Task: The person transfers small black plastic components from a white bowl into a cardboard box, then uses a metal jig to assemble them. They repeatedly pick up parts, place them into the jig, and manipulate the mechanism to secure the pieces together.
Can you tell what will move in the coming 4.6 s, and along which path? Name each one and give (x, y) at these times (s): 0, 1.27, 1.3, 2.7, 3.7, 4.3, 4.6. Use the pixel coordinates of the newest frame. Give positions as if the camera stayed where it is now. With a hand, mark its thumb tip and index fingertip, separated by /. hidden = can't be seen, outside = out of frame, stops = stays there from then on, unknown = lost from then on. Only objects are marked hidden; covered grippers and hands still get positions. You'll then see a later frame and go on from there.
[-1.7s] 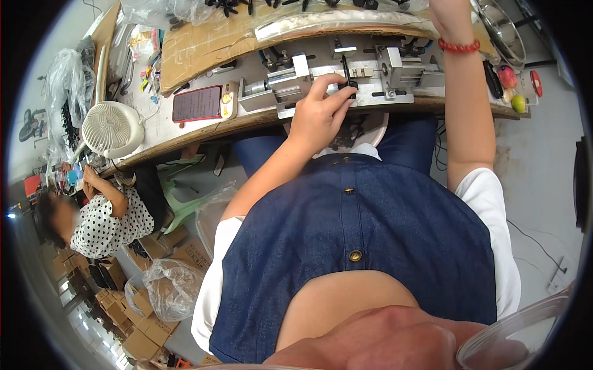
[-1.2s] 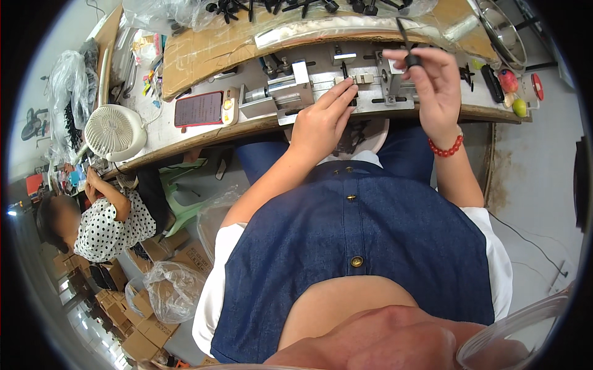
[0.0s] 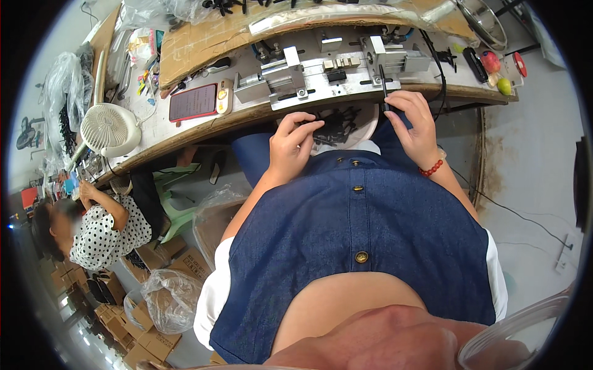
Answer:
black plastic stem with knob: (385, 92) (336, 66) (336, 65) hidden hidden hidden hidden
left hand: (307, 131)/(319, 121) outside outside (344, 90)/(347, 77) outside (342, 92)/(343, 78) (343, 91)/(344, 78)
right hand: (387, 113)/(388, 100) (345, 90)/(342, 81) (345, 90)/(342, 81) outside (349, 90)/(341, 82) outside outside

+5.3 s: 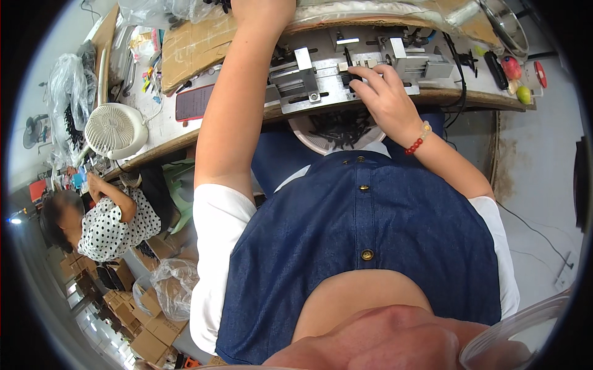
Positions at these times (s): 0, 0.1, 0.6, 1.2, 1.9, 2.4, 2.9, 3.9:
left hand: outside outside outside (356, 94)/(360, 84) outside (356, 83)/(357, 69) (358, 94)/(360, 78) outside
right hand: (365, 96)/(356, 85) (364, 95)/(356, 83) outside outside (364, 94)/(359, 85) (366, 6)/outside outside (377, 34)/(380, 25)

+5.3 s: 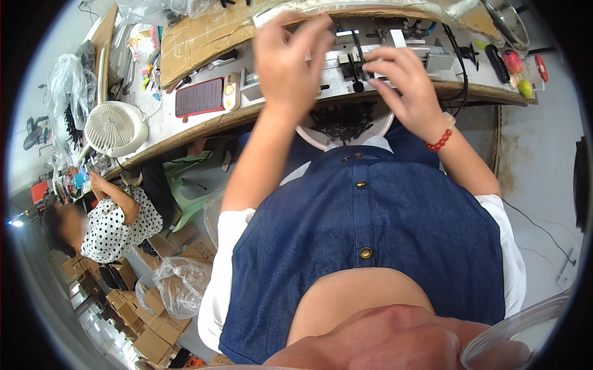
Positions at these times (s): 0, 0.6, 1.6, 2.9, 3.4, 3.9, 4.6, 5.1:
black plastic stem with knob: (361, 56) (353, 69) hidden hidden hidden hidden hidden hidden
black plastic stem with knob: hidden hidden hidden (374, 27) (350, 57) hidden hidden hidden
black plastic stem with knob: hidden hidden hidden hidden hidden (354, 52) (361, 72) hidden
black plastic stem with knob: hidden hidden hidden hidden hidden hidden (377, 35) (351, 57)
left hand: (326, 38)/(327, 18) (314, 22)/(313, 6) outside (340, 30)/(347, 18) outside (354, 74)/(358, 62) (331, 50)/(349, 32) outside
right hand: (374, 81)/(371, 66) (364, 61)/(364, 46) (369, 87)/(366, 76) (387, 44)/(379, 30) (364, 86)/(356, 74) outside (389, 58)/(383, 44) (365, 86)/(360, 75)

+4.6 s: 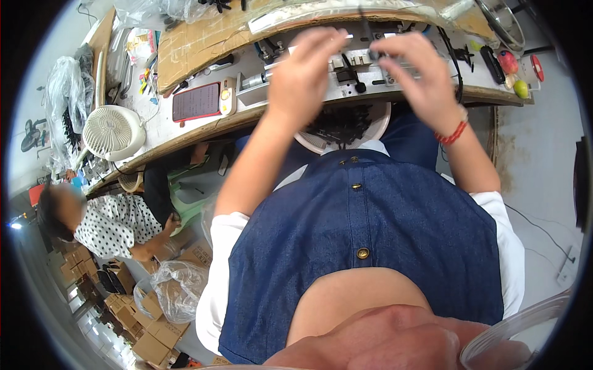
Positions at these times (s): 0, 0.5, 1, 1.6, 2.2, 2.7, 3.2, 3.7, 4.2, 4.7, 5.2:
black plastic stem with knob: (370, 40) (345, 62) hidden hidden hidden hidden hidden hidden hidden hidden hidden
black plastic stem with knob: hidden hidden hidden hidden (346, 69) (345, 88) hidden hidden hidden hidden hidden
black plastic stem with knob: hidden hidden hidden hidden hidden hidden hidden hidden hidden (354, 77) (345, 64)
left hand: (326, 55)/(343, 37) outside (343, 84)/(347, 65) (356, 90)/(354, 77) outside (264, 1)/outside (350, 91)/(354, 78) outside (307, 14)/outside (353, 97)/(360, 82) (350, 91)/(354, 76)
right hand: (382, 62)/(377, 48) (359, 90)/(354, 79) outside outside (358, 92)/(353, 82) (377, 10)/outside outside (365, 92)/(360, 79) (360, 69)/(356, 56) outside outside

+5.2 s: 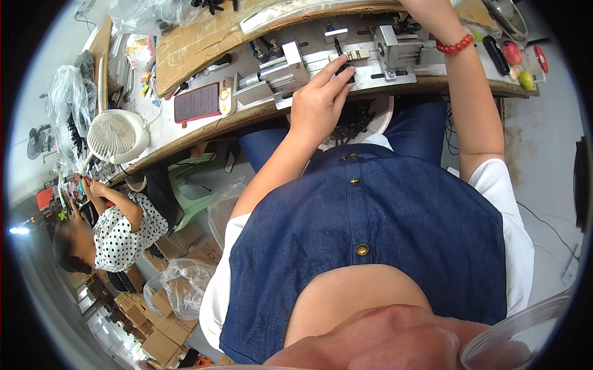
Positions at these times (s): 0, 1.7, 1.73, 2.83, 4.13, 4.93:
black plastic stem with knob: hidden hidden hidden hidden (343, 60) (329, 83)
left hand: (349, 86)/(352, 71) outside outside outside (349, 85)/(350, 75) (330, 114)/(335, 101)
right hand: outside outside outside (367, 84)/(363, 71) outside (357, 87)/(350, 75)

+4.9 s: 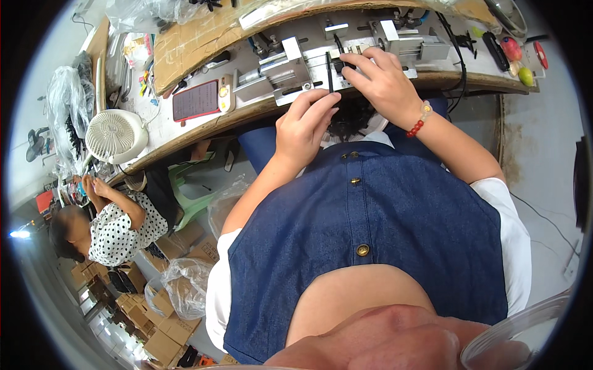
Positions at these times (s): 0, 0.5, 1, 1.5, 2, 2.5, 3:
black plastic stem with knob: (330, 79) (353, 96) (356, 107) hidden hidden hidden hidden
black plastic stem with knob: hidden hidden hidden hidden outside (357, 10) (344, 57)
left hand: (330, 110)/(336, 96) (326, 133)/(350, 118) (343, 137)/(350, 124) (343, 136)/(353, 121) outside outside (277, 15)/outside
right hand: (358, 82)/(351, 70) (366, 72)/(351, 75) (358, 67)/(372, 83) outside outside outside (357, 83)/(354, 73)

